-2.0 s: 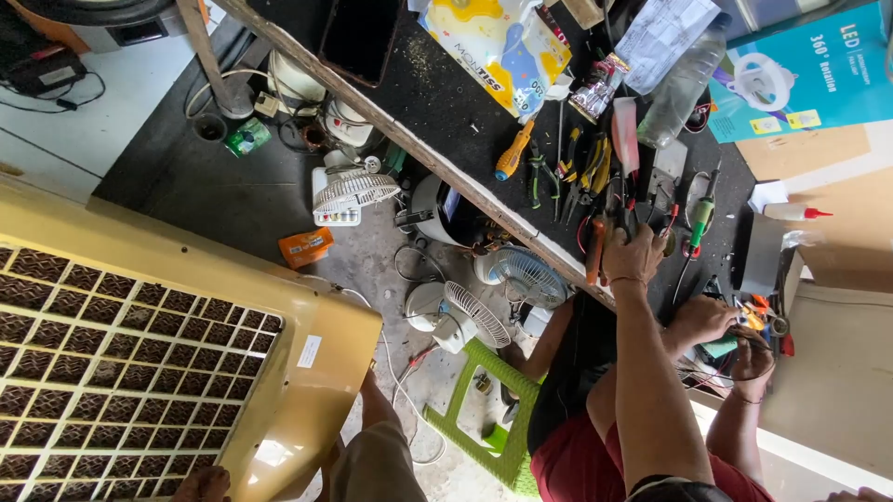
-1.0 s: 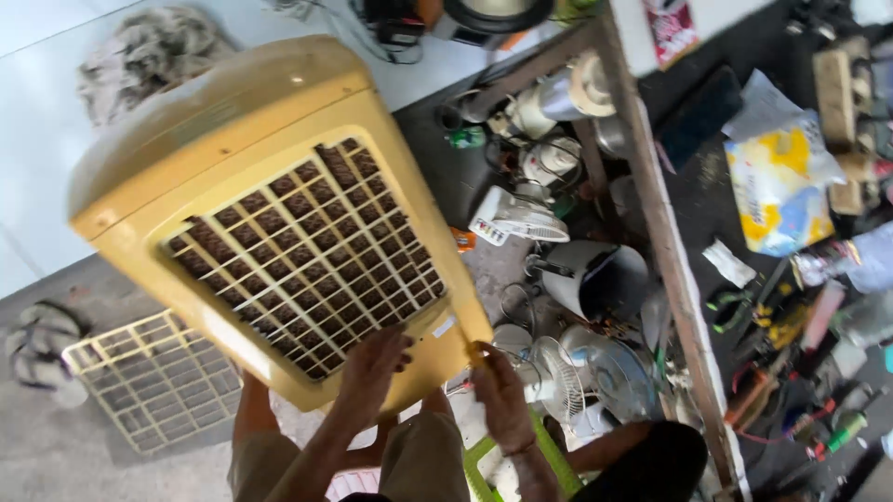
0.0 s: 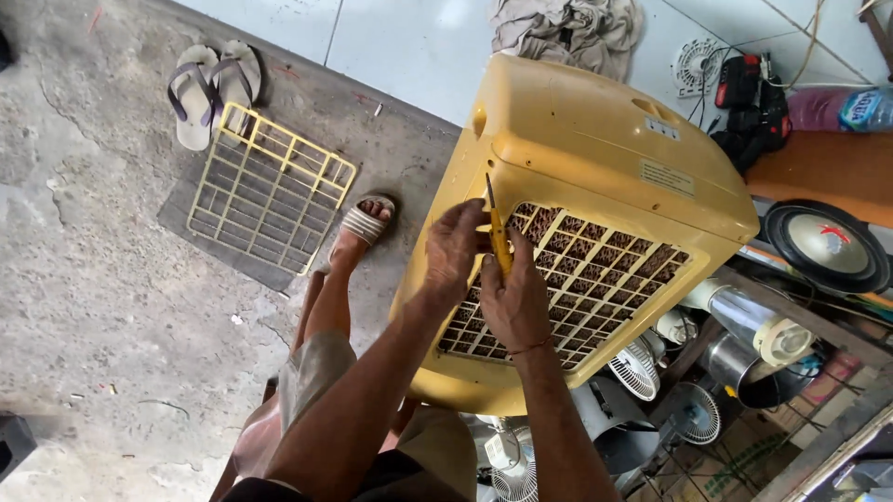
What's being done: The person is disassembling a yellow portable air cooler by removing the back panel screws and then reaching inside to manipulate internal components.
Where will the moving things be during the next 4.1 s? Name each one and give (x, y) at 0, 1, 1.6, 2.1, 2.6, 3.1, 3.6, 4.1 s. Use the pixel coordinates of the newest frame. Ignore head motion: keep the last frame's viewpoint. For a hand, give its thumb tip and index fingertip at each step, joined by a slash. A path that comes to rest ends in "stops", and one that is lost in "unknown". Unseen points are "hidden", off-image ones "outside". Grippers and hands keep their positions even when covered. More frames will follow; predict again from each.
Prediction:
yellow-handled screwdriver: (498, 237) (502, 219) (509, 218) (500, 221) (501, 229) (503, 214) stops
left hand: (485, 197)/(489, 201) (502, 179)/(498, 182) (502, 186)/(508, 193) (496, 177)/(501, 184) (501, 176)/(499, 185) (500, 175)/(505, 187) (484, 184)/(479, 149) (492, 184)/(481, 143)
right hand: (490, 259)/(504, 231) (495, 202)/(485, 200) (502, 209)/(515, 187) (483, 199)/(496, 183) (509, 203)/(494, 208) (494, 207)/(509, 189) (501, 192)/(500, 190) (501, 191)/(501, 190)

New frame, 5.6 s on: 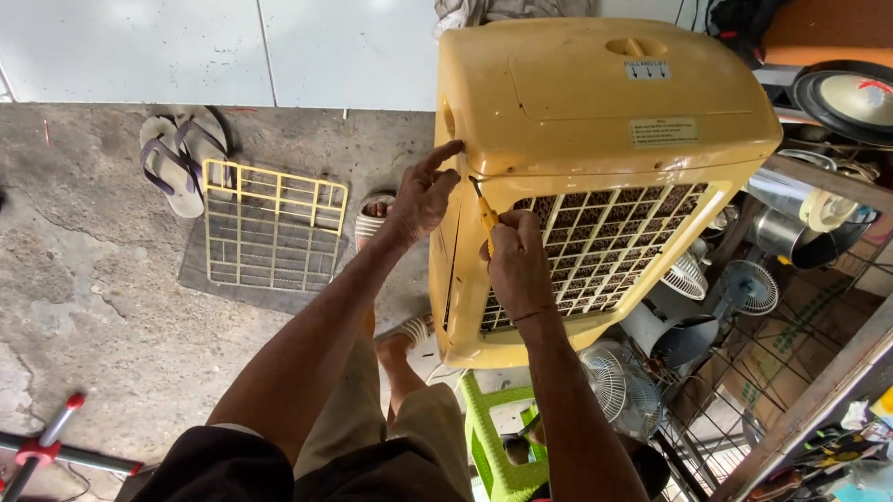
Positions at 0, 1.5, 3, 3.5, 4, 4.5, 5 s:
yellow-handled screwdriver: (488, 218) (469, 219) (473, 205) stops
left hand: (454, 175)/(460, 145) (553, 197)/(577, 108) (476, 187)/(487, 211) (470, 191)/(485, 207) (464, 170)/(482, 189) (470, 189)/(482, 215) (466, 192)/(482, 201)
right hand: (488, 226)/(494, 212) (469, 225)/(475, 208) (465, 219)/(457, 229) (476, 194)/(459, 198) (467, 214)/(479, 205) (476, 231)/(473, 239) (471, 214)/(471, 199)

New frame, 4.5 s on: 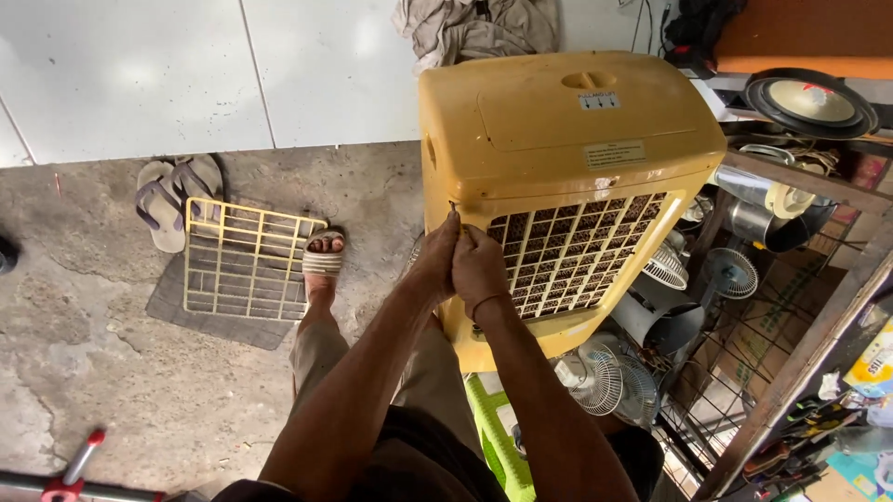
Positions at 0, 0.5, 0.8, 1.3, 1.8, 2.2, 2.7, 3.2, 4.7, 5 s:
yellow portable air cooler: (562, 199) (562, 199) (562, 199) (562, 199) (562, 199) (562, 199) (562, 199) (562, 199) (560, 233) (566, 236)
yellow-handled screwdriver: (460, 227) (459, 224) (454, 220) (470, 232) (456, 227) (458, 224) (471, 238) (503, 360) (542, 366) (516, 350)
left hand: (456, 214)/(469, 235) (454, 215)/(469, 222) (459, 215)/(465, 222) (469, 200)/(477, 203) (452, 213)/(465, 227) (460, 209)/(477, 215) (468, 226)/(491, 227) (497, 290)/(446, 261) (487, 317)/(456, 292) (489, 207)/(474, 156)
right hand: (465, 251)/(463, 257) (459, 237)/(458, 222) (450, 248)/(454, 231) (469, 233)/(467, 219) (453, 227)/(434, 234) (455, 225)/(459, 214) (449, 245)/(459, 228) (493, 369)/(496, 367) (531, 366)/(527, 366) (507, 356)/(514, 346)

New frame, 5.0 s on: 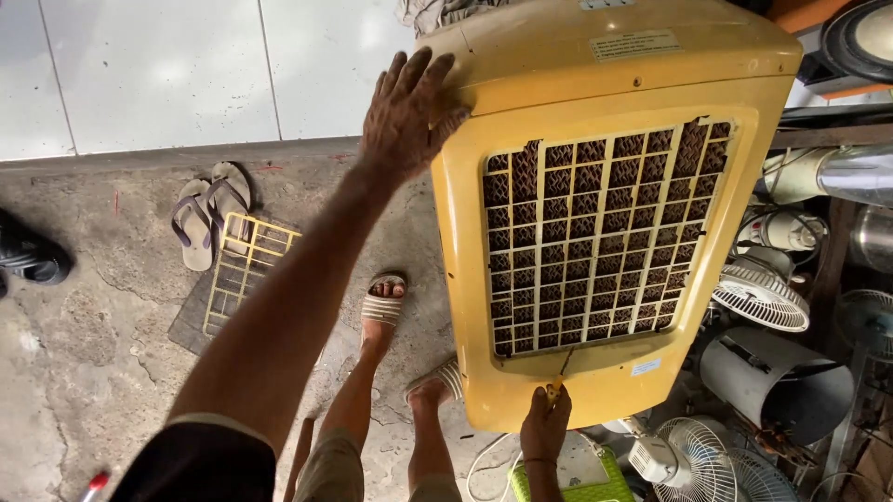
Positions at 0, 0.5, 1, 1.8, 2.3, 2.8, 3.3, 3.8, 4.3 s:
yellow portable air cooler: (597, 195) (596, 184) (598, 192) (591, 150) (590, 136) (587, 137) (603, 168) (590, 155) (577, 168)
yellow-handled screwdriver: (555, 386) (528, 383) (579, 366) (800, 109) (799, 116) (793, 122) (796, 127) (794, 116) (788, 115)
yellow cooler lid with arrow label: (603, 13) (603, 13) (603, 13) (603, 13) (625, 11) (617, 6) (612, 8) (604, 16) outside
left hand: (468, 111)/(449, 54) (478, 104)/(476, 49) (473, 100)/(461, 106) outside outside outside outside outside outside
right hand: (541, 391)/(554, 383) (515, 390)/(521, 392) (561, 361)/(558, 373) (768, 99)/(787, 111) (771, 98)/(789, 101) (765, 103)/(779, 103) (777, 114)/(794, 109) (772, 101)/(794, 101) (770, 96)/(785, 107)

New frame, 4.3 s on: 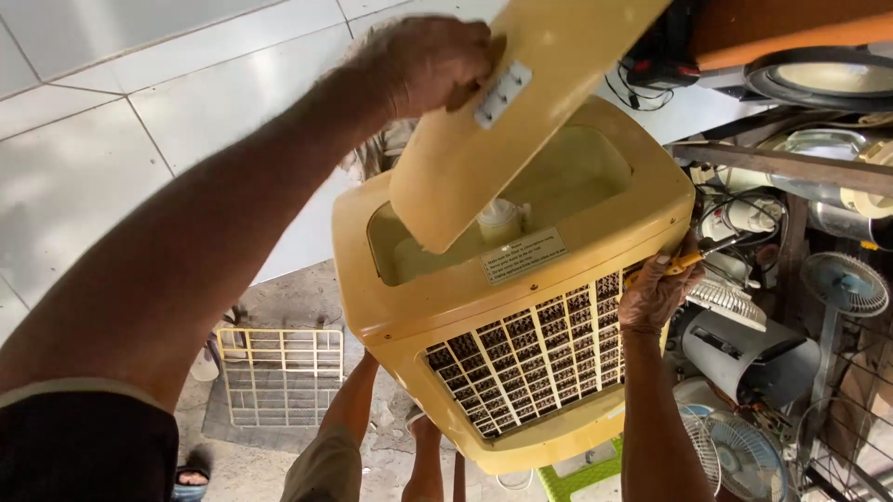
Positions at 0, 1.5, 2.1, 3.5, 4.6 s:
yellow portable air cooler: (516, 286) (520, 285) (521, 287) (522, 280) (534, 292)
yellow cooler lid with arrow label: (509, 98) (334, 126) stops
small white plastic valve: (500, 213) (502, 198) (415, 98) (518, 45) (518, 45)
left hand: (454, 91)/(459, 85) (504, 216)/(503, 197) (434, 117)/(411, 83) (475, 195)/(472, 163) (431, 373)/(364, 355)
right hand: (665, 259)/(690, 232) (659, 259)/(684, 231) (647, 238)/(705, 248) (664, 253)/(699, 230) (662, 261)/(691, 239)

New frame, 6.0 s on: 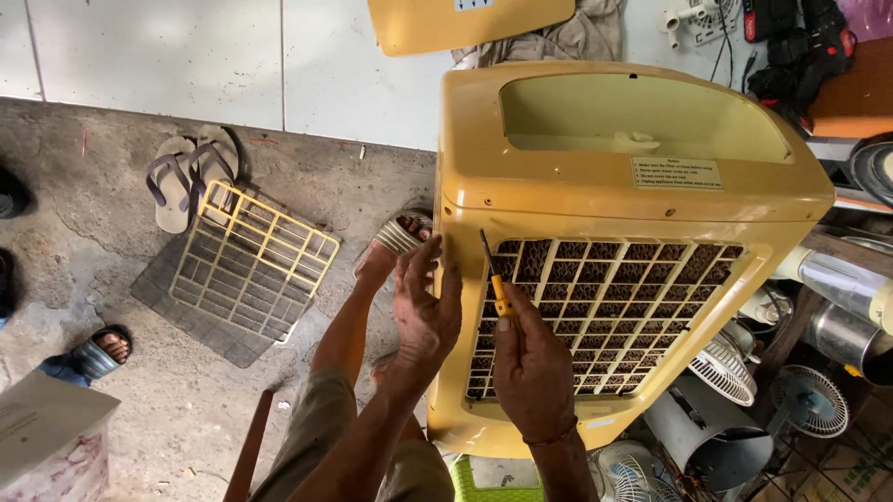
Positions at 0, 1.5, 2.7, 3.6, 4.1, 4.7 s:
yellow-handled screwdriver: (498, 290) (435, 313) (449, 260) (456, 256) (448, 252) (437, 230)
left hand: (451, 260)/(438, 240) (413, 228)/(422, 250) (440, 216)/(443, 210) (446, 242)/(429, 207) (446, 236)/(435, 198) (450, 242)/(444, 196)
right hand: (505, 322)/(508, 284) (423, 339)/(445, 297) (442, 264)/(458, 240) (469, 255)/(450, 240) (456, 250)/(450, 234) (431, 274)/(445, 236)

